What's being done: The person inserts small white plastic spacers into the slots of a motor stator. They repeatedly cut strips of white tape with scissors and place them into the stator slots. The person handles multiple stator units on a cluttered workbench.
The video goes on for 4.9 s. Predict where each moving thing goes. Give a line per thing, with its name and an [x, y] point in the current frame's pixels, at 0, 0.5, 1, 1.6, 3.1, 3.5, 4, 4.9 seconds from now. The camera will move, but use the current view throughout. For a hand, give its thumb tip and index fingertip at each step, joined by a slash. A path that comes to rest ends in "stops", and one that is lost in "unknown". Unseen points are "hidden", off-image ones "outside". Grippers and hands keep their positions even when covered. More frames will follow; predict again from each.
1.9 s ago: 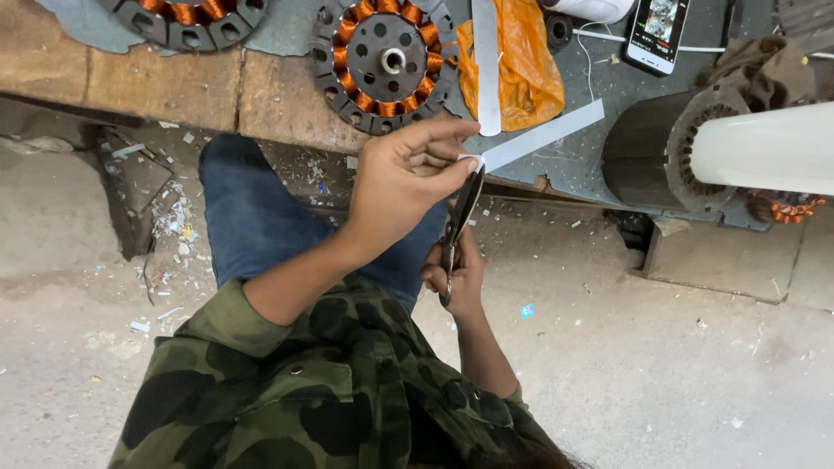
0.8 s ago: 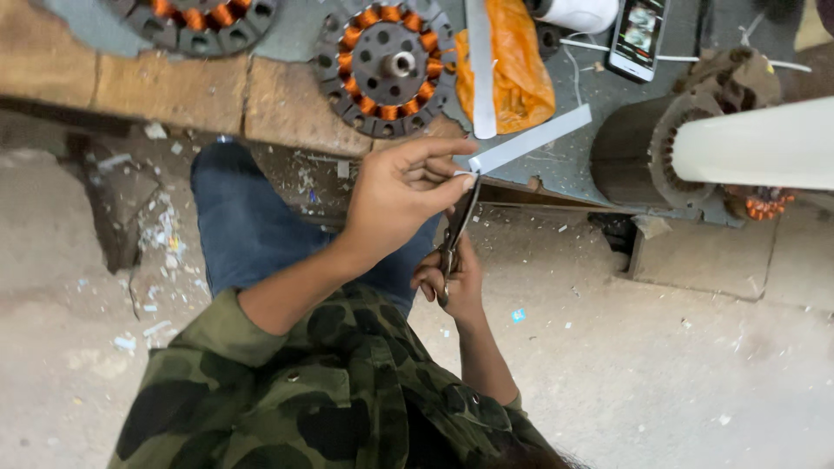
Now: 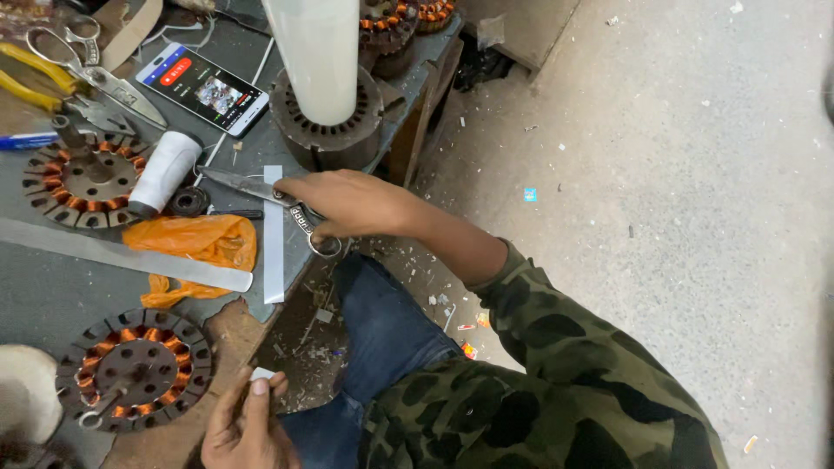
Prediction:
large metal scissors: [289, 202] [263, 209] stops
copper-wound stator with shaft: [136, 371] [136, 371] [136, 371] [122, 407] [154, 417] [158, 422] [132, 457] [212, 420]
small white plastic spacer: [262, 375] [248, 383] [121, 390] [194, 352] [155, 414] [145, 421] [150, 435] hidden
left hand: [257, 382]/[249, 371] [255, 390]/[237, 379] [12, 408]/outside [131, 431]/[54, 417] [166, 428]/[118, 416] [175, 435]/[123, 419] [120, 421]/[81, 413] [250, 452]/[180, 453]
right hand: [312, 241]/[274, 182] [263, 378]/[245, 374] [133, 391]/[107, 378] [206, 343]/[197, 342] [171, 404]/[141, 431] [185, 418]/[137, 434] [179, 442]/[158, 443] [223, 404]/[205, 410]

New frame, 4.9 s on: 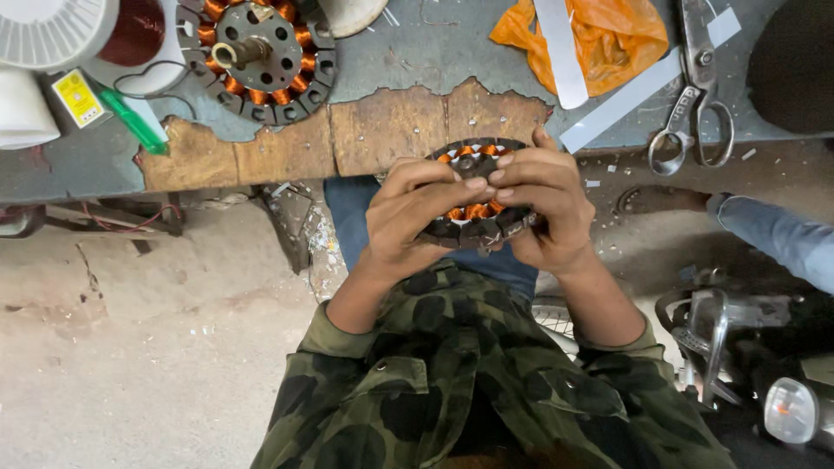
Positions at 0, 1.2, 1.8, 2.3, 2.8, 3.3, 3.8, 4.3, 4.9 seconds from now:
large metal scissors: [698, 76] [698, 76] [698, 76] [698, 76] [698, 76] [698, 76] [685, 74] [666, 86] [677, 139]
copper-wound stator with shaft: [477, 195] [431, 192] [446, 175] [456, 125] [447, 122] [449, 103] [449, 78] [517, 46] [517, 46]
left hand: [473, 248]/[459, 199] [433, 198]/[417, 153] [445, 184]/[434, 144] [452, 164]/[440, 104] [454, 148]/[452, 109] [445, 103]/[429, 53] [447, 43]/outside [532, 198]/[557, 175] [547, 172]/[576, 154]
right hand: [507, 201]/[509, 196] [454, 220]/[468, 212] [459, 199]/[476, 186] [494, 132]/[507, 126] [486, 123]/[482, 132] [493, 133]/[491, 115] [671, 150]/[693, 119] [665, 161]/[692, 108] [663, 205]/[710, 158]

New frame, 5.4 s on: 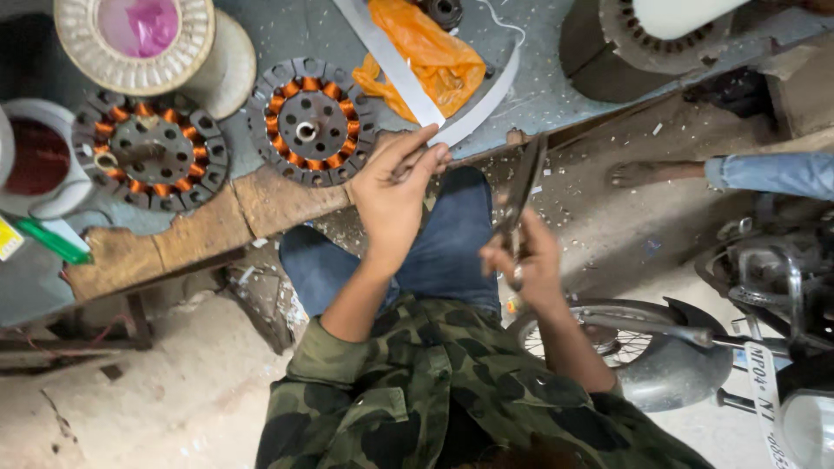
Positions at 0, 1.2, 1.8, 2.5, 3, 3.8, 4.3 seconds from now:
large metal scissors: [519, 208] [509, 163] [508, 155] [506, 161] [506, 160] [522, 122] [534, 93]
long white plastic strip: [485, 107] [538, 88] [555, 74] [553, 87] [560, 99] hidden hidden
left hand: [438, 150]/[433, 126] [479, 121]/[471, 90] [480, 114]/[470, 84] [478, 122]/[467, 86] [475, 126]/[466, 90] [468, 255]/[478, 243] [473, 247]/[478, 231]
right hand: [485, 252]/[501, 202] [483, 222]/[492, 149] [485, 215]/[490, 146] [495, 225]/[487, 149] [480, 218]/[485, 150] [555, 192]/[557, 139] unknown

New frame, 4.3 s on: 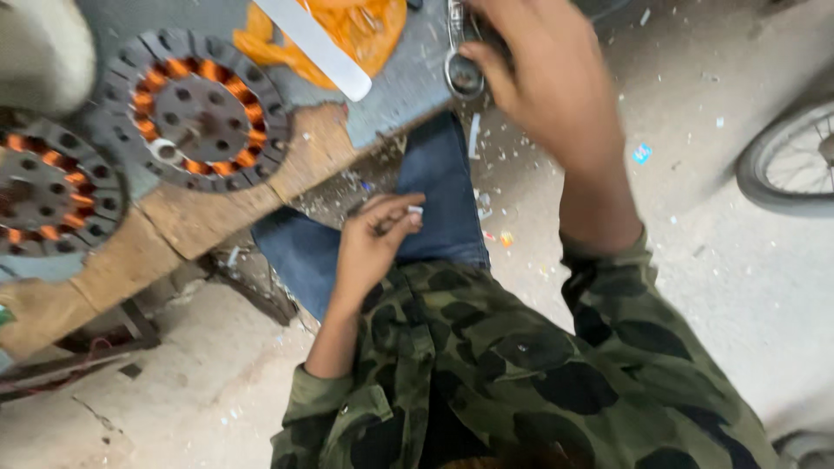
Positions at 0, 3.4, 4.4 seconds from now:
left hand: [419, 217]/[421, 199] [385, 105]/[373, 107] [414, 146]/[409, 145]

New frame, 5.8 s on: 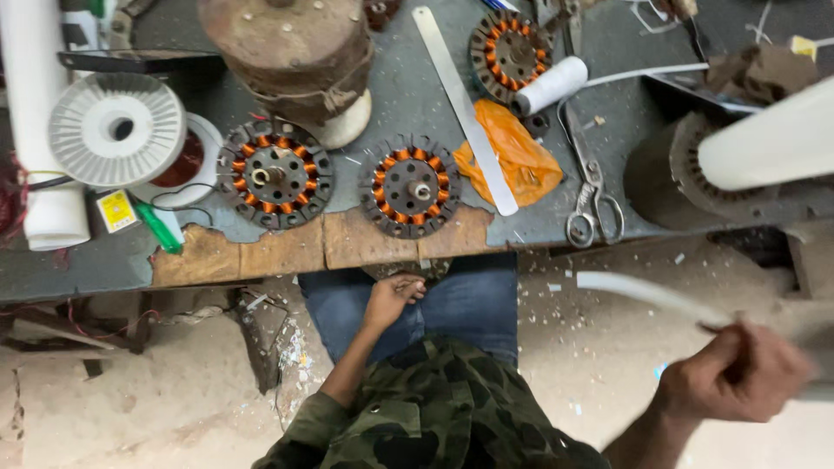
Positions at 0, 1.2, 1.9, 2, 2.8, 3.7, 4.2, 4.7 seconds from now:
long white plastic strip: [652, 294] [541, 229] [546, 210] [544, 210] [519, 199] stops
copper-wound stator with shaft: [410, 186] [410, 186] [410, 186] [410, 186] [410, 186] [428, 164] [420, 257] [426, 274]
small white plastic spacer: hidden hidden hidden hidden [496, 263] [492, 270] [490, 274] [449, 288]
left hand: [434, 270]/[438, 268] [484, 333]/[498, 320] [513, 309]/[527, 294] [515, 305]/[529, 291] [480, 270]/[483, 257] [441, 142]/[410, 97] [426, 278]/[406, 217] [427, 298]/[413, 246]
right hand: [739, 326]/[738, 314] [564, 211]/[575, 195] [567, 228]/[569, 201] [570, 226]/[572, 196] [501, 274]/[504, 258] [536, 222]/[541, 210] [497, 272]/[512, 268] [455, 305]/[453, 296]

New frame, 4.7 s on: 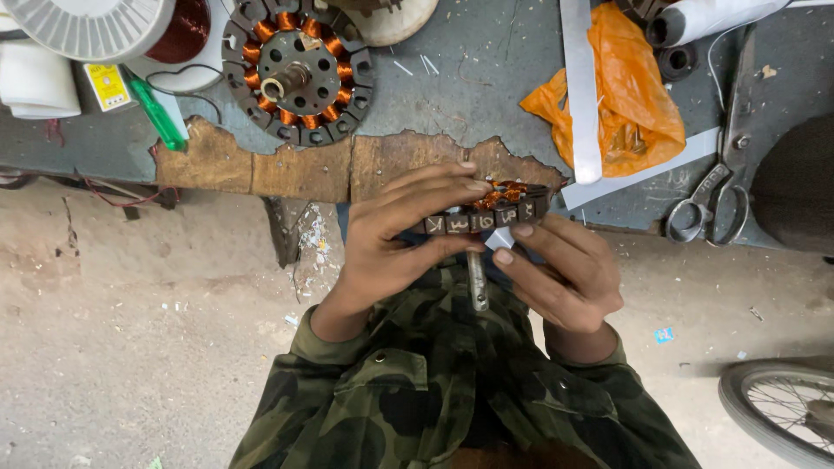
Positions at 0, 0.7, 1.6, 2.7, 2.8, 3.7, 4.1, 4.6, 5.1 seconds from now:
copper-wound stator with shaft: [478, 215] [484, 221] [486, 220] [471, 206] [467, 206] [475, 247] [474, 248] [480, 194] [473, 186]
small white plastic spacer: [500, 238] [521, 244] [521, 244] hidden hidden hidden hidden hidden hidden
left hand: [476, 246]/[476, 189] [491, 253]/[501, 206] [492, 247]/[498, 202] [473, 238]/[488, 188] [473, 239]/[487, 186] [486, 290]/[481, 242] [483, 292]/[480, 243] [480, 219]/[471, 152] [483, 211]/[479, 166]
right hand: [501, 255]/[505, 251] [527, 260]/[521, 247] [517, 247]/[506, 243] [520, 240]/[502, 224] [507, 228]/[509, 215] [509, 268]/[522, 251] [513, 259]/[519, 247] [529, 191]/[542, 198] [522, 189]/[520, 191]

